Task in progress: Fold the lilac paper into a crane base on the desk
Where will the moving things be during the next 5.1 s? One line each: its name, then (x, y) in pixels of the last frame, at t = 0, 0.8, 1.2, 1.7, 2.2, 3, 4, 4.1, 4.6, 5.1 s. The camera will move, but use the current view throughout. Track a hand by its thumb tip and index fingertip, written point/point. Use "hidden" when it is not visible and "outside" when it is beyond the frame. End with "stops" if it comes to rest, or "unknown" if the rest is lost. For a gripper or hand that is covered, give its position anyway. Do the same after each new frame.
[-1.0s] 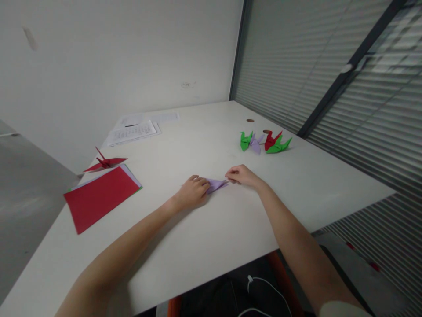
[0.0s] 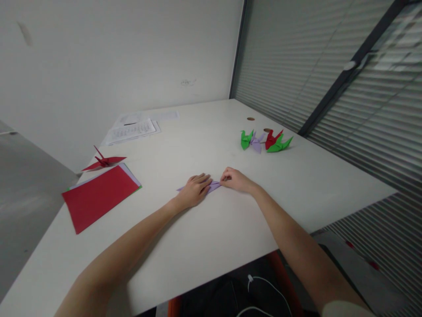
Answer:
right hand: (219, 183)/(221, 184) (219, 179)/(221, 179) (218, 183)/(219, 182) (220, 182)/(220, 182) (219, 182)/(218, 181) (218, 179)/(217, 180) (218, 174)/(217, 174) (219, 173)/(217, 174) (217, 178)/(215, 175) (217, 177)/(215, 177)

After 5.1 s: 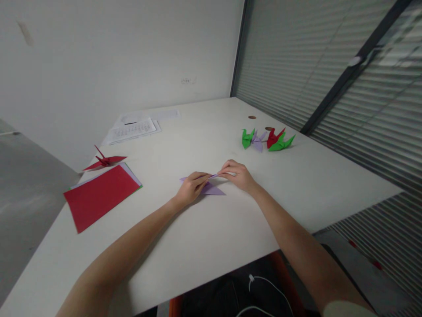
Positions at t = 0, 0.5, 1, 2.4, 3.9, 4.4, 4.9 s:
folded lilac paper: (210, 188) (216, 186) (213, 185) (213, 185) (219, 185) (214, 181) (211, 181)
left hand: (207, 181)/(213, 177) (215, 191)/(218, 186) (213, 190)/(217, 185) (212, 187)/(215, 186) (211, 187)/(216, 180) (208, 185)/(211, 177) (203, 182)/(206, 173)
right hand: (218, 176)/(216, 177) (226, 169)/(225, 170) (221, 183)/(220, 184) (219, 181)/(223, 181) (219, 173)/(216, 175) (214, 208)/(213, 186) (217, 208)/(215, 185)

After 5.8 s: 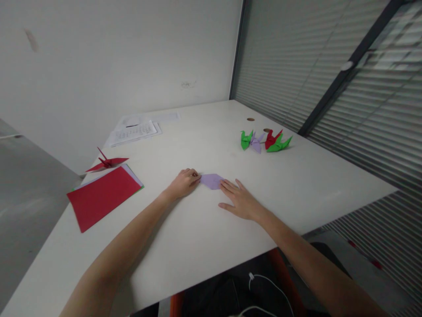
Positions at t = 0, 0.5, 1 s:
left hand: (200, 181)/(203, 179) (201, 185)/(204, 179) (208, 182)/(212, 173)
right hand: (219, 205)/(217, 185) (232, 202)/(226, 183) (214, 205)/(209, 184)

